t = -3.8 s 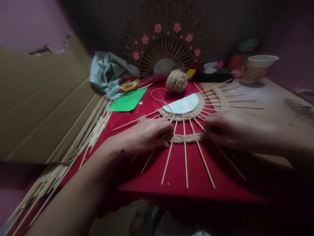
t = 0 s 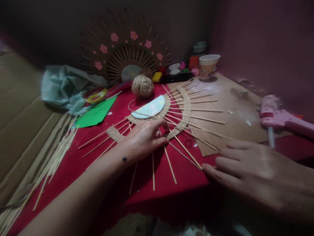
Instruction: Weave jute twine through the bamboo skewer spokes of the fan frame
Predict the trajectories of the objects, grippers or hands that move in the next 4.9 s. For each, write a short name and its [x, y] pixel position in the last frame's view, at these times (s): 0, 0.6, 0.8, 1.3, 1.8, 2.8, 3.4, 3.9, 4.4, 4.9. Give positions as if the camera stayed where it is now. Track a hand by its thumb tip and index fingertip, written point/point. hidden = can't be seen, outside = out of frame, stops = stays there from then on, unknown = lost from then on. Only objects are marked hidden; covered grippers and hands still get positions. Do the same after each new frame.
bamboo skewer fan frame with pale half-circle center: [153, 119] [153, 119] [153, 119] [152, 118] [147, 121] [137, 124] [139, 124] [139, 123] [139, 123] [138, 125]
jute twine strand: [184, 155] [185, 137] [186, 132] [185, 113] [181, 120] [164, 129] [164, 166] [166, 170] [166, 169] [169, 171]
left hand: [167, 140]/[168, 134] [167, 138]/[170, 136] [168, 139]/[169, 136] [168, 139]/[165, 135] [154, 146]/[156, 145] [151, 149]/[150, 150] [152, 150]/[151, 149] [152, 150]/[151, 148] [153, 150]/[151, 149] [160, 157]/[158, 155]

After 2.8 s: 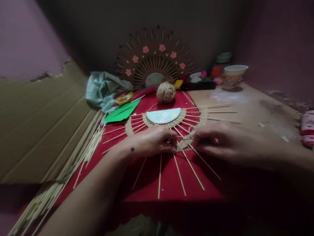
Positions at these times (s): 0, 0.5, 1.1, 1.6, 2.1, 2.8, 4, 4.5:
jute twine strand: [190, 133] [189, 169] [190, 173] [191, 172] [193, 175] [197, 180] hidden [202, 126]
left hand: [176, 151]/[174, 152] [176, 152]/[174, 151] [175, 152]/[174, 150] [176, 152]/[175, 150] [185, 159]/[183, 157] [189, 160]/[187, 163] [177, 149]/[176, 147] [189, 141]/[189, 142]
right hand: [201, 148]/[198, 153] [213, 189]/[216, 201] [220, 203]/[219, 212] [226, 199]/[210, 197] [221, 197]/[208, 190] [225, 212]/[215, 210] unknown

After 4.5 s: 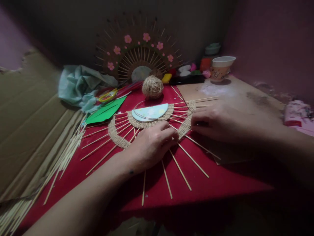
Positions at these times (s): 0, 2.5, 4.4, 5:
jute twine strand: [189, 123] hidden [196, 116] [197, 115]
left hand: [175, 140]/[176, 141] [179, 149]/[177, 152] [180, 138]/[179, 143] [189, 133]/[186, 133]

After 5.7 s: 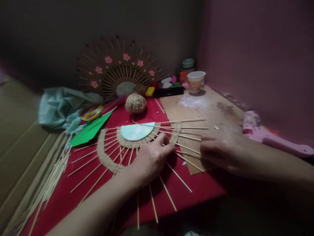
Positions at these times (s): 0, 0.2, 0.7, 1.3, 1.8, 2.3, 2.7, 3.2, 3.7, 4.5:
jute twine strand: [189, 154] [193, 155] [193, 153] [191, 153] [183, 135] [179, 119] [178, 118] [181, 116] [187, 114] [184, 115]
left hand: [169, 150]/[172, 152] [170, 150]/[173, 151] [169, 150]/[173, 151] [170, 149]/[173, 152] [171, 149]/[173, 150] [170, 147]/[174, 140] [175, 139]/[179, 136] [179, 139]/[180, 138] stops
right hand: [206, 154]/[212, 160] [213, 157]/[219, 166] [213, 149]/[217, 155] [212, 149]/[202, 156] [191, 125]/[190, 122] [187, 119]/[186, 123] [189, 120]/[187, 124] [194, 120]/[194, 124] [205, 118]/[202, 122] [212, 125]/[209, 127]

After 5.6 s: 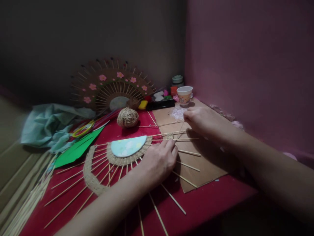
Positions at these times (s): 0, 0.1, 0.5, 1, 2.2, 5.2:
jute twine strand: [174, 123] [173, 123] [170, 121] [164, 122] [161, 121] hidden
left hand: [172, 152]/[172, 153] [172, 152]/[173, 153] [168, 144]/[170, 144] [167, 146]/[169, 147] [168, 149]/[168, 147] [85, 143]/[87, 140]
right hand: [190, 120]/[187, 123] [189, 120]/[185, 122] [180, 118]/[179, 121] [167, 124]/[165, 120] [172, 132]/[171, 135] unknown

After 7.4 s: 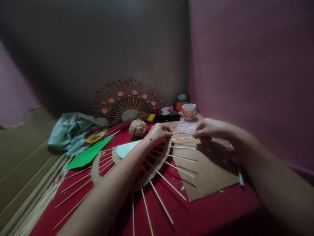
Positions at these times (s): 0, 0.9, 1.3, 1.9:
jute twine strand: [184, 133] [181, 138] [181, 150] [190, 137]
right hand: [193, 136]/[198, 139] [193, 150]/[192, 155] [198, 157]/[194, 159] [191, 137]/[193, 142]

